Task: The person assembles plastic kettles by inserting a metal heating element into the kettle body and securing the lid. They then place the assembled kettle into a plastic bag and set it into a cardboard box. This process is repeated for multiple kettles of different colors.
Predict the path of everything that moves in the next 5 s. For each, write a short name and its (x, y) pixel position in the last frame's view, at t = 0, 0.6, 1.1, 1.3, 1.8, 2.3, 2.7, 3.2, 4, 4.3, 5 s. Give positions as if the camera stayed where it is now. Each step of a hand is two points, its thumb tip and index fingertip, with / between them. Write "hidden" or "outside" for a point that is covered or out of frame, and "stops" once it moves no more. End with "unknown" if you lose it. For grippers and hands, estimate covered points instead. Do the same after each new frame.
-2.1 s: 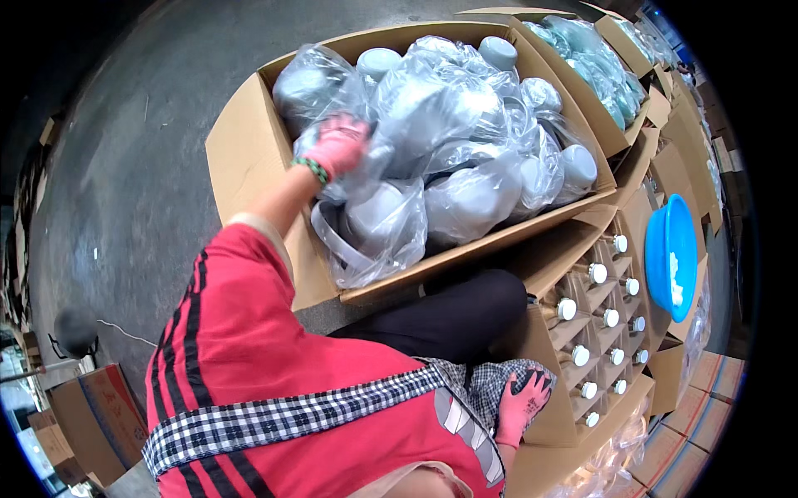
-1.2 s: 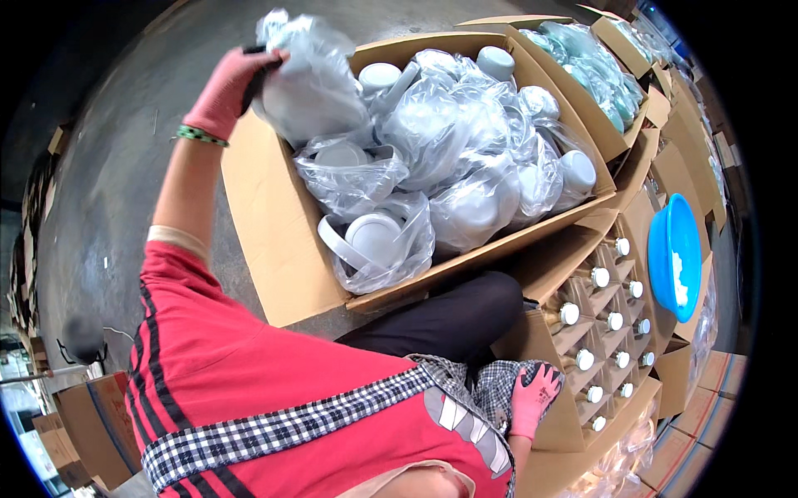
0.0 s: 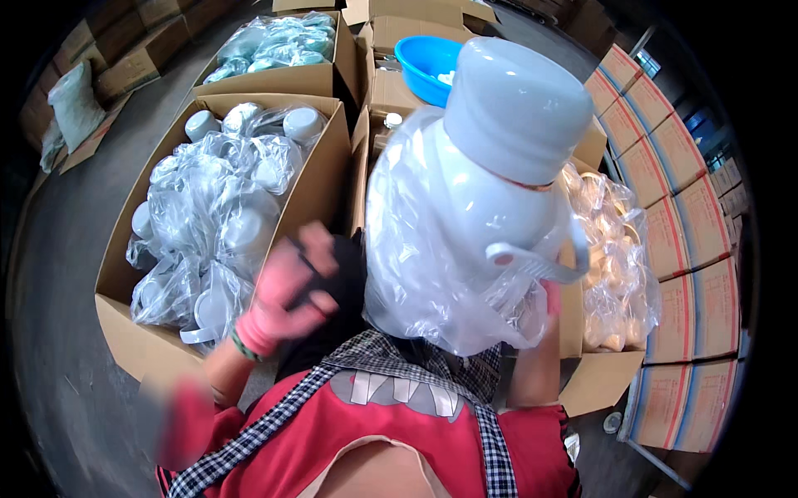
grey plastic kettle body: (480, 205) (435, 280) (446, 285) (440, 326) (481, 261) (466, 281) (451, 284) (453, 278) (403, 237) (405, 262) (431, 264)
clear plastic bag: (430, 274) (359, 306) (369, 296) (374, 282) (390, 301) (378, 257) (371, 245) (324, 268) (329, 188) stops
round grey screw-on kettle base: hidden hidden hidden hidden hidden hidden hidden hidden (420, 166) (415, 208) (432, 213)
left hand: (343, 318)/(329, 273) (342, 239)/(357, 201) (447, 236)/(453, 231) (444, 248)/(449, 238) (399, 233)/(404, 213) (389, 271)/(390, 242) (384, 281)/(384, 238) (257, 253)/(256, 235) (305, 229)/(316, 239) (293, 256)/(305, 262) (399, 208)/(400, 193)
right hand: (529, 236)/(521, 210) (473, 248)/(475, 237) (452, 264)/(455, 254) (466, 256)/(467, 246) (568, 310)/(615, 208) (562, 283)/(565, 267) (486, 324)/(503, 262) (537, 273)/(540, 231) (383, 331)/(393, 314) (381, 341)/(388, 324) (476, 200)/(454, 202)

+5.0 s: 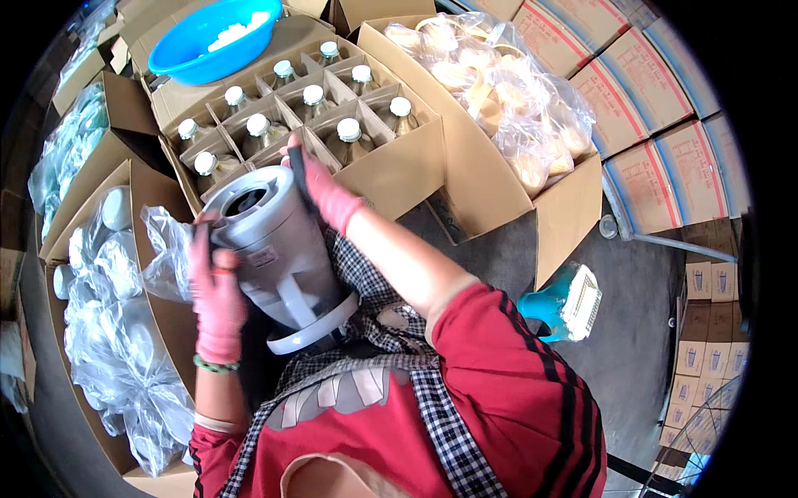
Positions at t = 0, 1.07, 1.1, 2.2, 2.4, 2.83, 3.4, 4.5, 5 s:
grey plastic kettle body: (279, 259) (256, 258) (256, 255) (263, 256) (262, 262) (268, 289) (271, 262) stops
round grey screw-on kettle base: (248, 203) (224, 204) (225, 199) (235, 193) (225, 198) (222, 235) (224, 203) (115, 227) (112, 232)
cardboard box of orange kettles: (486, 112) (478, 113) (480, 115) (508, 148) (417, 120) stops
left hand: (205, 239)/(202, 216) (165, 274)/(160, 249) (166, 263)/(162, 240) (186, 228)/(194, 216) (172, 215)/(188, 211) (148, 235)/(178, 207) (211, 233)/(188, 207) (167, 283)/(122, 267) (140, 252)/(126, 247)
right hand: (282, 147)/(271, 163) (506, 203)/(519, 199) (505, 202)/(518, 202) (476, 237)/(493, 229) (357, 193)/(368, 167) (260, 243)/(272, 186) (287, 160)/(279, 164) (144, 253)/(136, 180) (149, 118)/(170, 180)

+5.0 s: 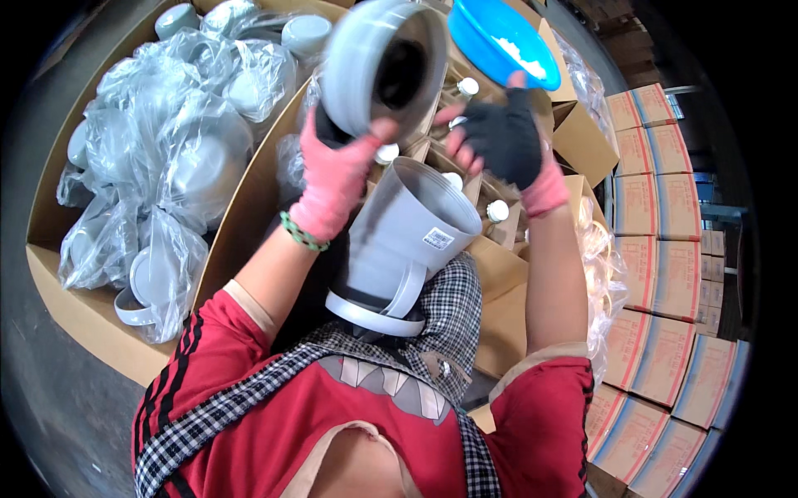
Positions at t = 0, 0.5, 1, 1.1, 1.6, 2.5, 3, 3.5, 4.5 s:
grey plastic kettle body: (401, 247) (401, 247) (401, 247) (401, 247) (401, 247) (419, 256) (438, 257) stops
round grey screw-on kettle base: (384, 70) (361, 78) (329, 79) (321, 90) (371, 103) (356, 163) (476, 132) (454, 189) (452, 189)
silver glass vacuum liner: hidden (460, 191) (509, 176) (541, 179) (522, 107) (447, 208) (457, 216) hidden hidden
left hand: (390, 122)/(363, 92) (324, 99)/(330, 92) (284, 106)/(296, 91) (290, 108)/(304, 94) (425, 73)/(449, 66) (396, 140)/(426, 149) (434, 112)/(438, 70) (434, 200)/(427, 150) (443, 210)/(431, 166)
right hand: (521, 79)/(453, 114) (448, 187)/(454, 174) (547, 169)/(564, 148) (610, 181)/(618, 166) (557, 201)/(547, 186) (449, 220)/(450, 195) (548, 164)/(499, 145) (514, 190)/(475, 175) (503, 181)/(465, 176)

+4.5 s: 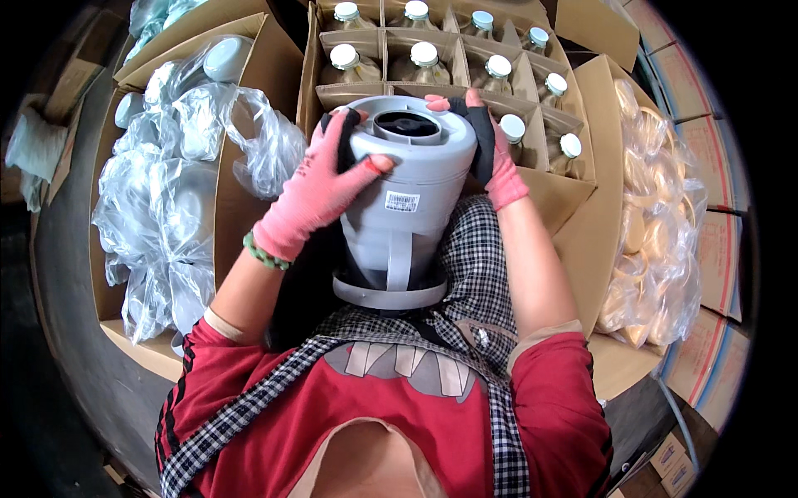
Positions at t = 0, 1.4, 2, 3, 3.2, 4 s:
grey plastic kettle body: (399, 212) (400, 215) (388, 214) (362, 232) (365, 232) (377, 235)
round grey screw-on kettle base: (407, 129) (424, 134) (409, 130) (439, 160) stops
left hand: (385, 162)/(360, 119) (360, 108)/(359, 104) (353, 121)/(359, 110) (369, 134)/(387, 113) stops
right hand: (474, 90)/(430, 105) (490, 104)/(459, 106) (491, 109)/(468, 114) (435, 163)/(433, 160) (432, 162)/(442, 153) (419, 164)/(441, 159)

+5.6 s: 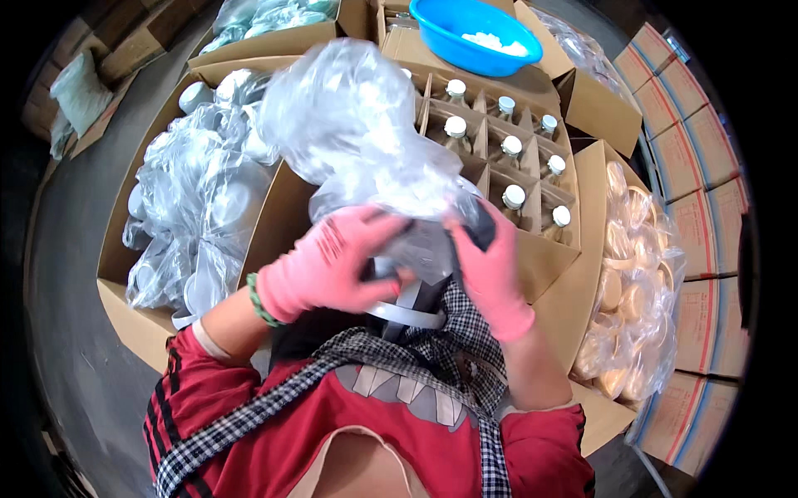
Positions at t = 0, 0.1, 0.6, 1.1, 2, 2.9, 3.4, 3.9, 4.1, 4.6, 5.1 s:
grey plastic kettle body: (418, 255) (418, 255) (418, 255) (426, 232) (474, 259) (520, 307) (523, 374) (436, 389) (454, 396) (457, 323) (433, 321)
clear plastic bag: (362, 143) (398, 175) (460, 102) (423, 199) (436, 166) (457, 241) (482, 227) (382, 297) (451, 267) (413, 283) (395, 286)
left hand: (399, 271)/(412, 229) (373, 207)/(378, 168) (384, 143)/(372, 118) (358, 333)/(353, 321) (360, 199)/(380, 204) (297, 384)/(318, 309) (275, 407)/(280, 371) (350, 345)/(369, 254) (370, 383)/(407, 273) (347, 328)/(399, 267) (361, 314)/(394, 244)
right hand: (424, 251)/(453, 202) (466, 259)/(462, 232) (501, 179)/(506, 171) (468, 254)/(467, 246) (461, 305)/(468, 277) (465, 223)/(470, 210) (536, 219)/(554, 190) (423, 315)/(420, 289) (413, 345)/(417, 328) (617, 306)/(610, 313) (612, 315)/(629, 319)

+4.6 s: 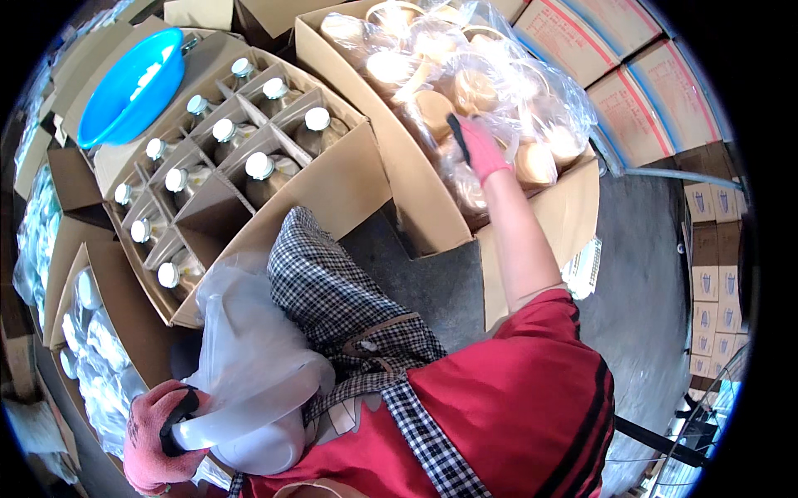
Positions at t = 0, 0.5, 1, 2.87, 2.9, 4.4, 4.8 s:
grey plastic kettle body: (253, 373) (249, 382) (250, 377) (363, 77) (360, 74) (261, 160) (434, 88)
clear plastic bag: (249, 336) (250, 341) (249, 338) (389, 91) (387, 87) (282, 171) (451, 103)
bagged orange kettle: (471, 181) (471, 181) (477, 185) (611, 170) (613, 166) (493, 56) (493, 56)
bagged orange kettle: (535, 164) (535, 164) (535, 164) (535, 164) (535, 164) (524, 164) (558, 140)
left hand: (205, 450)/(178, 394) (195, 441)/(159, 390) (201, 442)/(161, 390) outside (179, 15)/outside (7, 227)/(0, 193) outside
right hand: (451, 116)/(457, 125) (461, 124)/(485, 105) (477, 214)/(494, 176) (641, 224)/(642, 224) (646, 216)/(646, 215) (511, 156)/(510, 162) (539, 150)/(534, 153)

